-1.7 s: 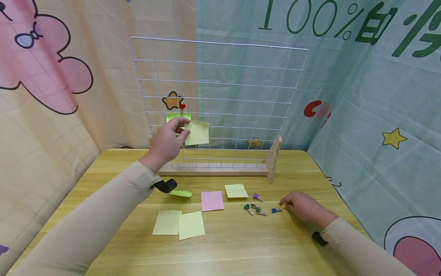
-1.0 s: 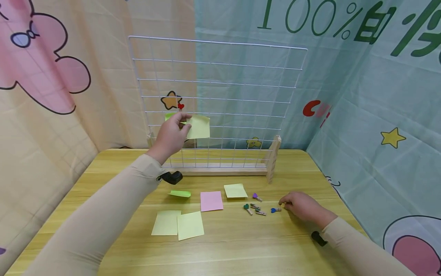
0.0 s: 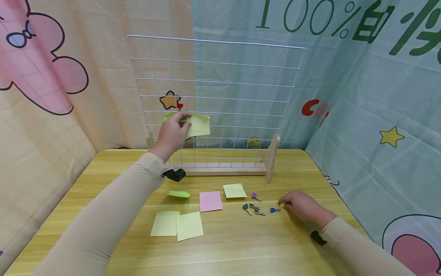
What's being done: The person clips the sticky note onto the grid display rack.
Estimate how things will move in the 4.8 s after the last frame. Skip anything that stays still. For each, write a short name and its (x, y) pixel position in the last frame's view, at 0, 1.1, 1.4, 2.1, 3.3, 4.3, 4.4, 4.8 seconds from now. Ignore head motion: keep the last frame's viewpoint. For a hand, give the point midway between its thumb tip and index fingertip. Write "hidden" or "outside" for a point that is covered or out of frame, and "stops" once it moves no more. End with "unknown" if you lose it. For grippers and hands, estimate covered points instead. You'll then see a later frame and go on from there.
yellow heart clothespin: (282, 205) (284, 205) (284, 204) (278, 192) (242, 154) (221, 130) (219, 127) (210, 119)
right hand: (281, 207) (283, 208) (283, 207) (275, 194) (242, 154) (221, 130) (218, 127) (209, 118)

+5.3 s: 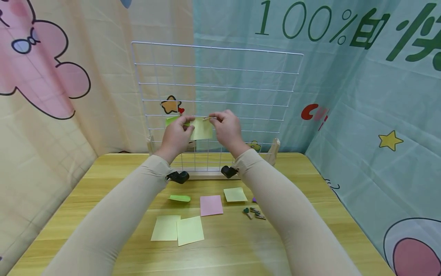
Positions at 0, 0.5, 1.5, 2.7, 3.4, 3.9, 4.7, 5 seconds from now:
right hand: (206, 118) (205, 116) (202, 113) stops

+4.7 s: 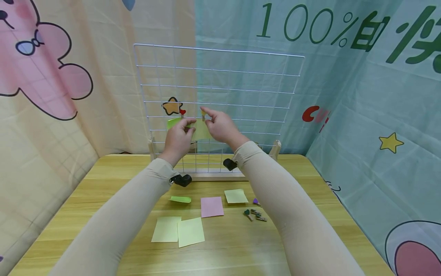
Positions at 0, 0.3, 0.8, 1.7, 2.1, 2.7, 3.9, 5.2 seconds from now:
left hand: (194, 124) (194, 124) (194, 125) (194, 125) (194, 126) (189, 130) (173, 150) (169, 166)
right hand: (200, 113) (201, 112) (202, 113) (202, 113) (203, 113) (216, 120) (245, 143) (252, 163)

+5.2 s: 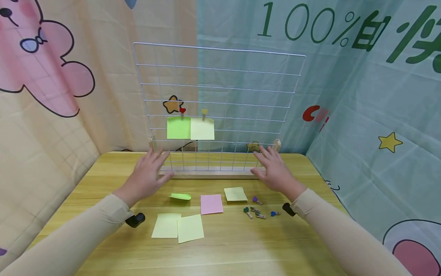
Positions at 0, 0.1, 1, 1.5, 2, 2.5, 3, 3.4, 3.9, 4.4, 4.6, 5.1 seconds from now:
left hand: (169, 163) (169, 165) (171, 174) (173, 179) (173, 182) (176, 187) (176, 193) (175, 197) stops
right hand: (252, 161) (252, 162) (253, 173) (253, 178) (253, 183) (254, 188) (253, 193) (254, 196) (255, 200) stops

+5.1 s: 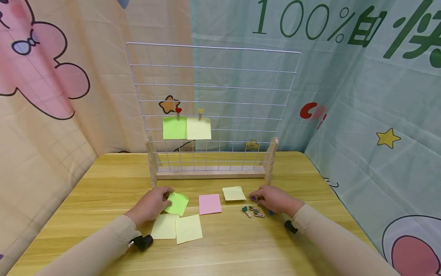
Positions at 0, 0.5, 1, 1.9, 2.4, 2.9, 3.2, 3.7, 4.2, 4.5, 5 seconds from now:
bright green sticky note: (177, 204) (178, 204) (178, 203) (178, 195) (184, 190) (191, 185) (194, 182) (200, 176) (210, 166) (214, 161) (221, 147)
left hand: (170, 199) (172, 200) (172, 196) (174, 185) (180, 180) (185, 175) (189, 172) (195, 165) (202, 158) (207, 154) (213, 140)

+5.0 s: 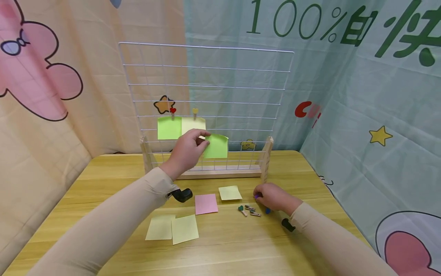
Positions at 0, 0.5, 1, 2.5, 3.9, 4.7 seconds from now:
bright green sticky note: (216, 146) (216, 138) (216, 134) (217, 129) stops
purple heart clothespin: (256, 196) (257, 195) (259, 193) (255, 183) (242, 141) (230, 121)
left hand: (208, 139) (209, 131) (208, 127) (208, 122) stops
right hand: (254, 200) (254, 200) (257, 198) (253, 185) (240, 142) (228, 120)

